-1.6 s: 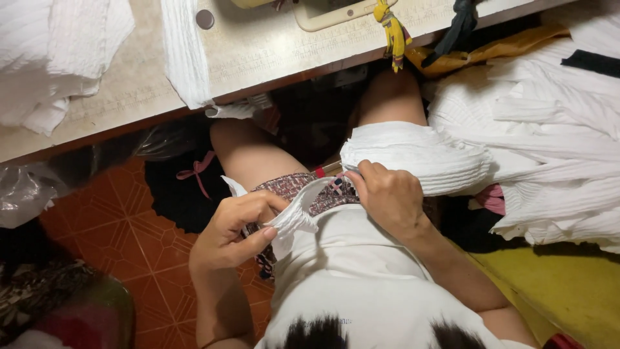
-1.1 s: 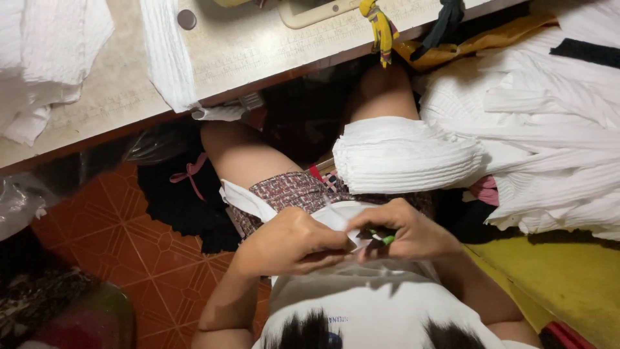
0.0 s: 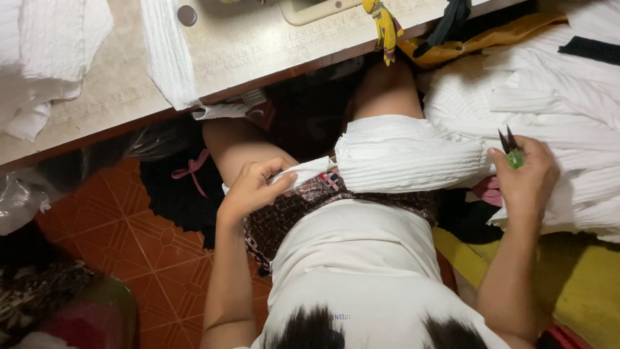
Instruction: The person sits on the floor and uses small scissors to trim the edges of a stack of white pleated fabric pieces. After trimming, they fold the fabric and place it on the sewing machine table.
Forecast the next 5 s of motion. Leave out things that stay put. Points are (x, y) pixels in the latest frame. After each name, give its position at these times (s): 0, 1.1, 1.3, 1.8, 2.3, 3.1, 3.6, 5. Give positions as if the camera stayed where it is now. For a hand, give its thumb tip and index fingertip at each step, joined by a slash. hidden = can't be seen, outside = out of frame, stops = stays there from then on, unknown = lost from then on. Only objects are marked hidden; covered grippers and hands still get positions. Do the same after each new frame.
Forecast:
green-handled thread snips: (512, 152) (385, 209) (458, 198) (526, 159) (508, 154) (392, 171) (461, 154) (505, 164)
chain of white ribbed fabric strips: (302, 173) (345, 206) (359, 206) (314, 175) (309, 170) (326, 191) (336, 182) (313, 167)
left hand: (293, 175)/(291, 186) (341, 210)/(342, 213) (334, 215)/(322, 211) (303, 174)/(307, 179) (301, 172)/(304, 178) (316, 182)/(323, 195) (314, 193)/(323, 185) (319, 170)/(311, 172)
right hand: (492, 150)/(508, 143) (354, 220)/(360, 197) (425, 209)/(434, 205) (497, 163)/(502, 153) (478, 153)/(503, 135) (371, 173)/(378, 153) (435, 143)/(434, 153) (484, 161)/(490, 162)

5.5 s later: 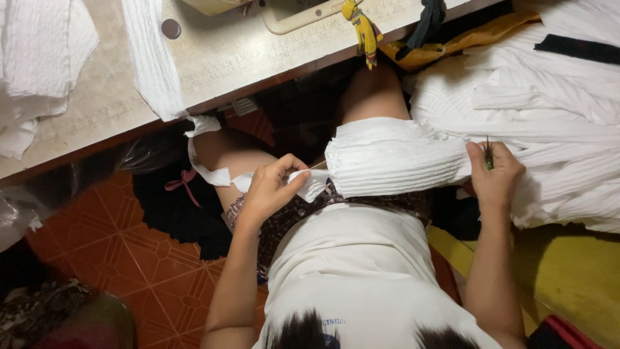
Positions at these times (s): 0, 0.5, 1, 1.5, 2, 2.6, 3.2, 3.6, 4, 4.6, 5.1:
green-handled thread snips: (489, 157) (350, 188) (380, 209) (540, 205) (490, 158) (371, 187) (527, 173) (500, 159) (504, 160) (345, 185) (397, 230)
chain of white ribbed fabric strips: (308, 182) (312, 192) (324, 212) (309, 231) (301, 193) (309, 203) (305, 205) (301, 230) (308, 183) (307, 197) (354, 243)
left hand: (306, 174)/(304, 178) (314, 186)/(313, 187) (329, 204)/(331, 204) (295, 239)/(298, 240) (312, 180)/(310, 187) (321, 203)/(321, 206) (281, 211)/(272, 217) (309, 228)/(305, 227) (300, 175)/(299, 182) (308, 188)/(306, 190) (351, 247)/(351, 237)
right hand: (470, 144)/(480, 152) (348, 198)/(356, 181) (350, 229)/(355, 188) (502, 203)/(509, 199) (463, 151)/(487, 141) (353, 197)/(358, 177) (498, 169)/(505, 172) (476, 154)/(484, 157) (482, 153)/(488, 156) (344, 195)/(356, 184) (373, 243)/(375, 237)

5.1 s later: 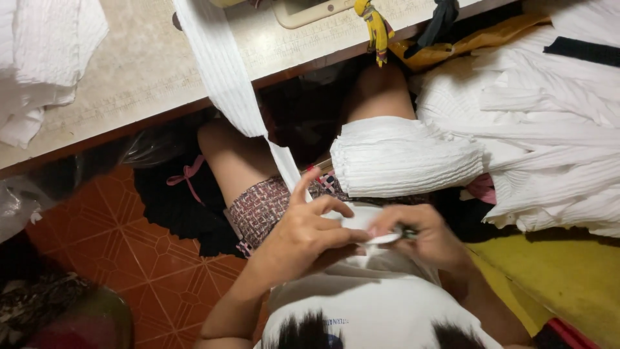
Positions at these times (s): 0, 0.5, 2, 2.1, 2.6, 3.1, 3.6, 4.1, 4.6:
green-handled thread snips: (406, 231) (537, 181) (504, 159) (505, 158) (499, 166) (380, 195) (372, 191) (376, 199) (505, 188)
chain of white ribbed fabric strips: (363, 242) (374, 225) (308, 193) (311, 189) (310, 171) (312, 164) (311, 170) (318, 175) (372, 201)
left hand: (361, 246)/(361, 236) (308, 206)/(301, 210) (311, 206)/(292, 205) (313, 201)/(294, 201) (314, 180)/(302, 181) (314, 174)/(304, 173) (314, 180)/(306, 177) (321, 188)/(318, 178) (305, 222)/(311, 210)
right hand: (382, 243)/(384, 237) (509, 181)/(512, 176) (477, 154)/(490, 158) (478, 155)/(488, 157) (476, 156)/(495, 148) (362, 199)/(366, 183) (360, 198)/(369, 179) (345, 206)/(360, 174) (469, 197)/(473, 187)

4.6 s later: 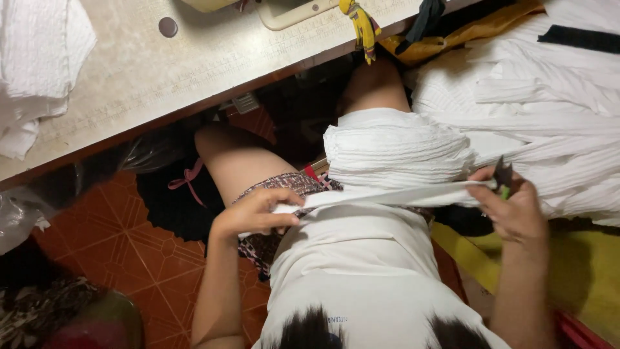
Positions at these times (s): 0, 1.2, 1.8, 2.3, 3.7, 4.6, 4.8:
green-handled thread snips: (503, 180) (368, 178) (505, 184) (486, 157) (540, 114) hidden hidden
chain of white ribbed fabric strips: (368, 198) (319, 177) (402, 196) (401, 169) hidden hidden hidden
left hand: (301, 222)/(307, 210) (314, 188)/(310, 186) (339, 199)/(330, 202) (334, 160)/(337, 163) (402, 181)/(402, 120) (380, 163)/(383, 152) (379, 164)/(374, 163)
right hand: (467, 190)/(471, 181) (352, 183)/(358, 171) (477, 194)/(478, 183) (465, 157)/(485, 149) (525, 119)/(558, 88) (460, 159)/(456, 142) (449, 162)/(453, 150)

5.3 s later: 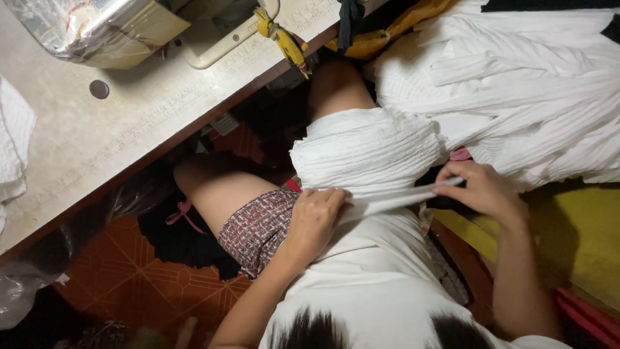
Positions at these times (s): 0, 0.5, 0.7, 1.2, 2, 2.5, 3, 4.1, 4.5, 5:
stack of white ribbed fabric strips: (366, 155) (366, 155) (366, 155) (366, 155) (365, 158) (365, 160) (364, 160) (368, 146) (354, 151) (353, 162)
left hand: (347, 204)/(344, 201) (330, 175)/(328, 176) (338, 182)/(331, 185) (356, 227)/(349, 221) (341, 194)/(339, 193) (341, 195)/(355, 178) (355, 205)/(352, 188) (341, 170)/(332, 139) (332, 173)/(337, 137) (340, 171)/(331, 126)
right hand: (437, 192)/(441, 190) (419, 157)/(426, 151) (422, 159)/(427, 148) (450, 205)/(447, 203) (391, 205)/(388, 184) (395, 207)/(382, 184) (398, 207)/(398, 190) (392, 158)/(399, 125) (395, 158)/(372, 129) (390, 168)/(384, 157)

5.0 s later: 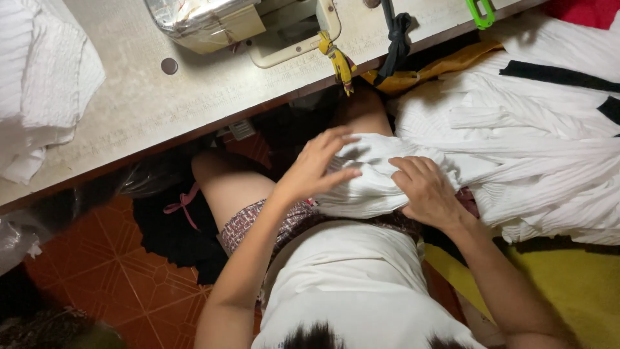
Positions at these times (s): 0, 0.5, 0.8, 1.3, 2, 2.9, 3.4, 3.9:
stack of white ribbed fabric strips: (373, 176) (373, 184) (377, 189) (382, 192) (348, 210) (323, 177) (366, 163) (369, 149)
left hand: (363, 179)/(361, 139) (373, 166)/(368, 142) (375, 173)/(367, 145) (367, 180)/(359, 151) (364, 198)/(359, 137) (336, 156)/(319, 127) (369, 143)/(365, 105) (158, 150)/(125, 131)
right hand: (401, 193)/(397, 181) (401, 197)/(390, 174) (394, 205)/(392, 199) (402, 210)/(388, 205) (378, 273)/(377, 250) (371, 206)/(344, 185) (391, 196)/(364, 161) (402, 187)/(390, 155)

